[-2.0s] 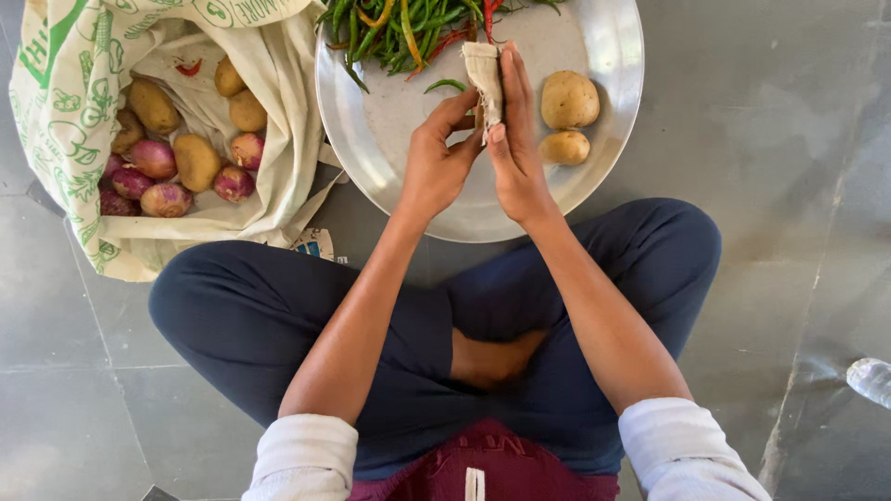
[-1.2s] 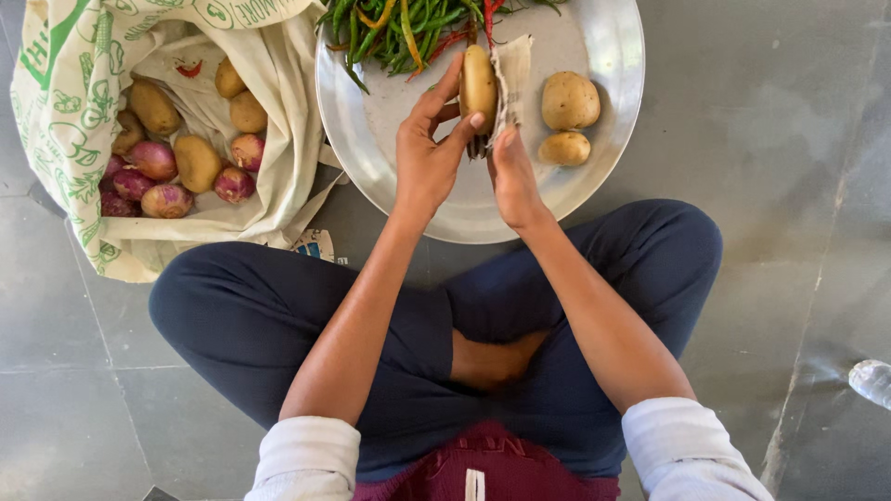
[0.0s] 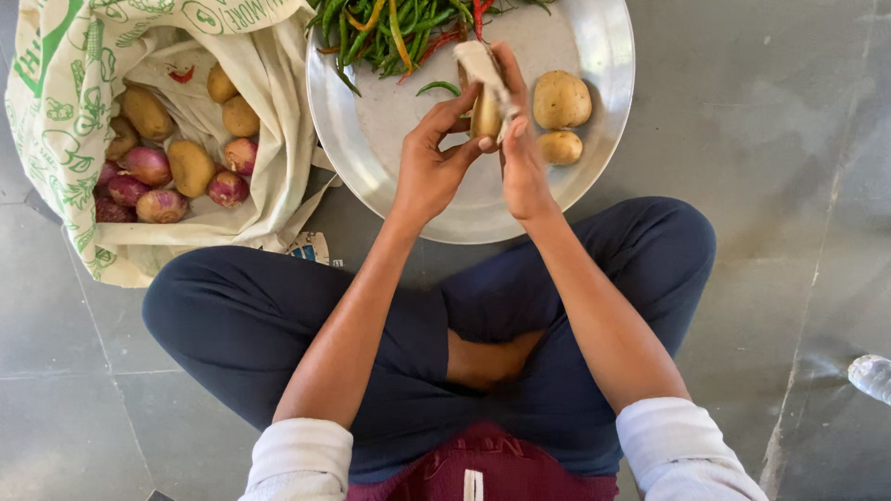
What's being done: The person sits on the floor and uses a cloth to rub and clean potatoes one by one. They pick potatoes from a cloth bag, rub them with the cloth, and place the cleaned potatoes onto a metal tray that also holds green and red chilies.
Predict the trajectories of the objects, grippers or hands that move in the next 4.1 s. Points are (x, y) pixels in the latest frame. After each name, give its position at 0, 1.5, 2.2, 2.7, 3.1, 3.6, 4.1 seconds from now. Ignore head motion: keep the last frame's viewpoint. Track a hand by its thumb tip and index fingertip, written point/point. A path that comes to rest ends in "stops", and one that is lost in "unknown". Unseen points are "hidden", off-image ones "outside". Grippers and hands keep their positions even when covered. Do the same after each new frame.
oblong yellow potato: (486, 116) (473, 109) (483, 104) (464, 88) (466, 94) (493, 115) (486, 108)
small white cloth with dark stripes: (486, 79) (485, 93) (510, 84) (494, 96) (482, 104) (511, 77) (504, 84)
left hand: (489, 146)/(476, 86) (481, 132)/(466, 80) (486, 138)/(468, 68) (470, 120)/(442, 57) (471, 130)/(455, 64) (491, 150)/(487, 83) (483, 140)/(482, 81)
right hand: (528, 129)/(507, 61) (489, 151)/(496, 73) (540, 108)/(483, 81) (486, 150)/(468, 109) (466, 171)/(491, 77) (552, 115)/(497, 84) (551, 95)/(481, 77)

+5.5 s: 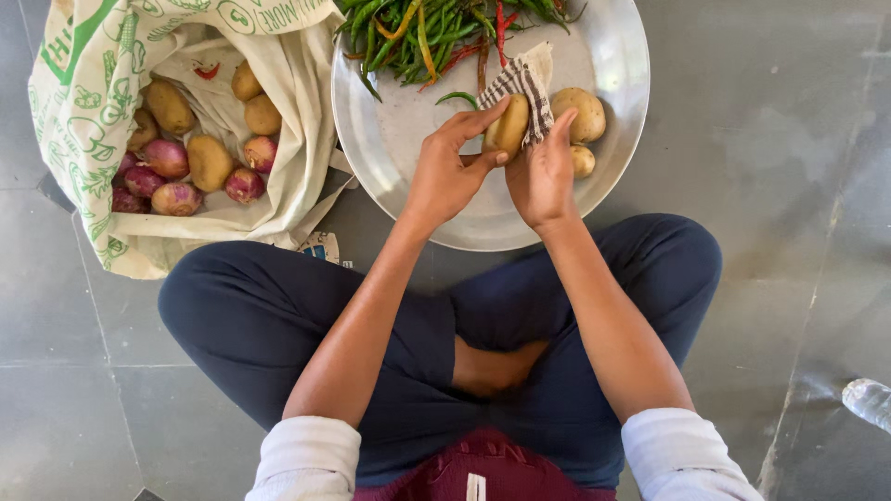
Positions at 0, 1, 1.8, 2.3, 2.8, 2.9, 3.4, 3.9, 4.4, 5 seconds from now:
oblong yellow potato: (508, 128) (480, 95) (482, 98) (482, 110) (510, 129) (513, 129) (501, 115) (483, 97) (481, 103) (488, 130)
small white cloth with dark stripes: (525, 90) (507, 114) (512, 111) (513, 104) (529, 86) (528, 86) (508, 102) (505, 116) (511, 106) (515, 99)
left hand: (502, 157)/(507, 92) (486, 128)/(460, 61) (488, 129)/(466, 64) (481, 138)/(477, 73) (503, 163)/(511, 96) (505, 163)/(515, 96) (494, 150)/(502, 83) (485, 135)/(472, 63) (482, 137)/(472, 72) (491, 155)/(489, 97)
right hand: (576, 111)/(516, 90) (552, 120)/(488, 92) (533, 141)/(488, 106) (508, 167)/(502, 129) (569, 122)/(519, 90) (578, 115)/(514, 90) (566, 106)/(487, 90) (568, 112)/(482, 87) (554, 122)/(489, 92) (521, 143)/(495, 110)

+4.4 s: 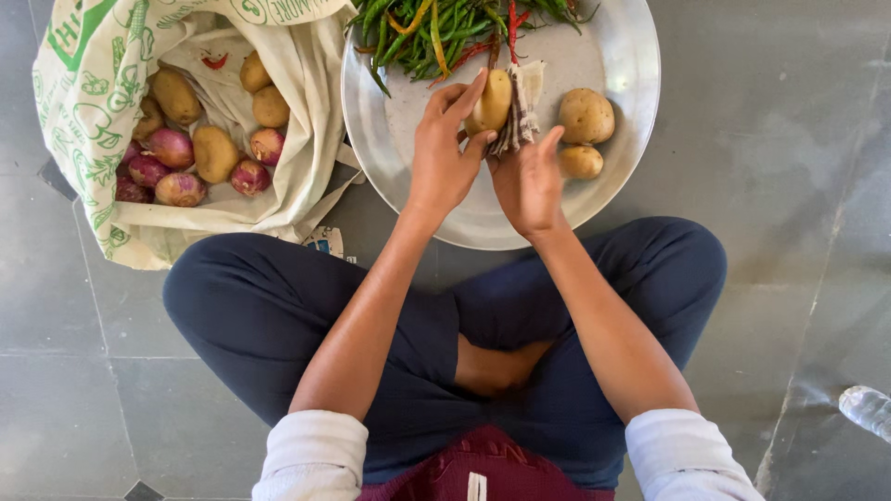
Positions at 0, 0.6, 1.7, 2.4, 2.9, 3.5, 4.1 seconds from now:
oblong yellow potato: (490, 103) (496, 130) (462, 95) (478, 101) (509, 130) (478, 113) (450, 97)
small white cloth with dark stripes: (519, 107) (523, 100) (489, 116) (508, 111) (530, 95) (483, 114) (465, 111)
left hand: (489, 137)/(482, 72) (498, 155)/(498, 97) (466, 122)/(444, 68) (475, 118)/(464, 74) (503, 140)/(504, 105) (484, 128)/(491, 117) (452, 110)/(451, 85)
right hand: (562, 124)/(498, 93) (528, 145)/(502, 111) (487, 163)/(477, 116) (534, 142)/(485, 108) (571, 129)/(509, 101) (526, 160)/(489, 103) (498, 179)/(478, 95)

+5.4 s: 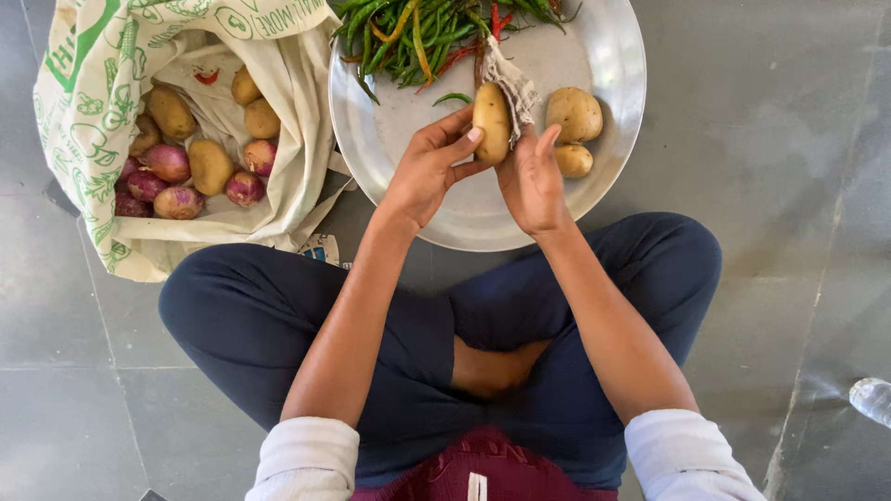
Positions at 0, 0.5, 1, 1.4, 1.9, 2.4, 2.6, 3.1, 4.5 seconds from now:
oblong yellow potato: (490, 124) (475, 107) (438, 90) (449, 92) (485, 122) (474, 91) (470, 87) (454, 79) (471, 108)
small white cloth with dark stripes: (511, 90) (503, 100) (474, 113) (474, 115) (497, 89) (502, 97) (504, 96) (489, 105) (496, 97)
left hand: (476, 129)/(485, 105) (467, 120)/(466, 84) (447, 110)/(418, 66) (457, 121)/(437, 74) (488, 150)/(476, 93) (469, 119)/(457, 69) (461, 114)/(454, 66) (455, 107)/(434, 58) (464, 105)/(451, 75)
right hand: (563, 124)/(497, 91) (549, 127)/(483, 95) (490, 157)/(471, 117) (451, 192)/(466, 112) (513, 142)/(509, 92) (536, 140)/(493, 104) (540, 141)/(493, 101) (504, 170)/(482, 112) (527, 127)/(483, 97)

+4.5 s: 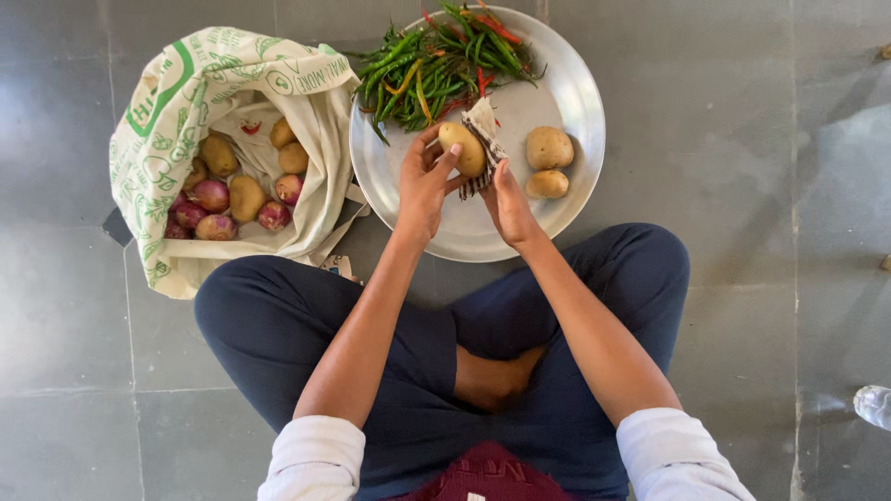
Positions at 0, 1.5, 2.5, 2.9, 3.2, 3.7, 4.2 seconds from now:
oblong yellow potato: (462, 149) (474, 175) (486, 169) (485, 141) (479, 130) (486, 142) (458, 125)
small white cloth with dark stripes: (482, 141) (490, 217) (510, 183) (515, 174) (506, 141) (508, 110) (491, 127)
left hand: (455, 145)/(446, 127) (473, 186)/(465, 156) (485, 173)/(479, 146) (481, 153)/(480, 126) (475, 144)/(475, 124) (480, 149)/(480, 124) (454, 131)/(452, 110)
right hand: (507, 159)/(474, 143) (528, 213)/(490, 176) (486, 242)/(496, 186) (476, 239)/(506, 162) (465, 199)/(495, 126) (498, 165)/(495, 123) (468, 187)/(485, 124)

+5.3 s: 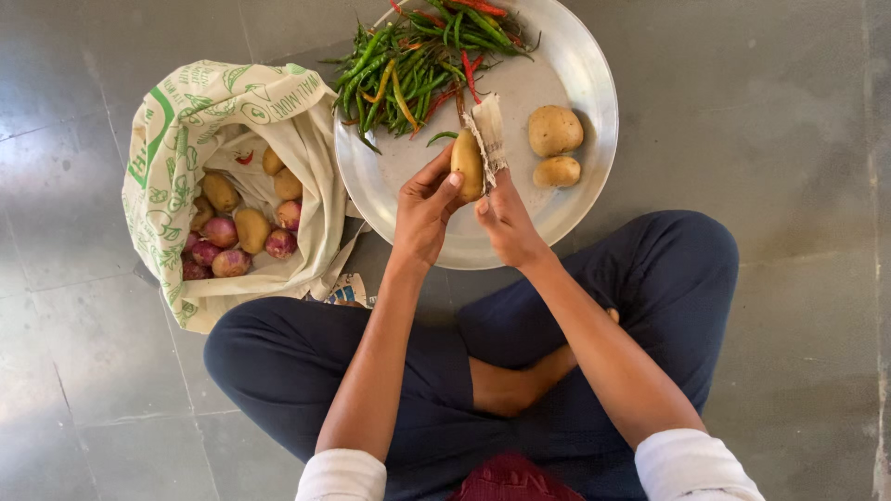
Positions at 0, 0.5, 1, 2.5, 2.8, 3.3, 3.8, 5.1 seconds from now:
oblong yellow potato: (466, 166) (448, 156) (448, 151) (448, 154) (440, 152) (440, 149) (454, 154) (444, 154)
small white cloth with dark stripes: (487, 136) (476, 157) (454, 170) (477, 168) (467, 174) (455, 173) (461, 161) (472, 170)
left hand: (459, 174)/(459, 144) (440, 164)/(439, 135) (440, 167)/(441, 139) (440, 164)/(437, 137) (434, 162)/(428, 135) (434, 165)/(429, 136) (447, 172)/(446, 146) (441, 168)/(427, 137)
right hand: (478, 202)/(477, 145) (456, 228)/(464, 162) (431, 254)/(455, 161) (473, 223)/(468, 183) (459, 237)/(457, 180) (430, 259)/(457, 166) (434, 244)/(465, 154) (482, 219)/(466, 166)

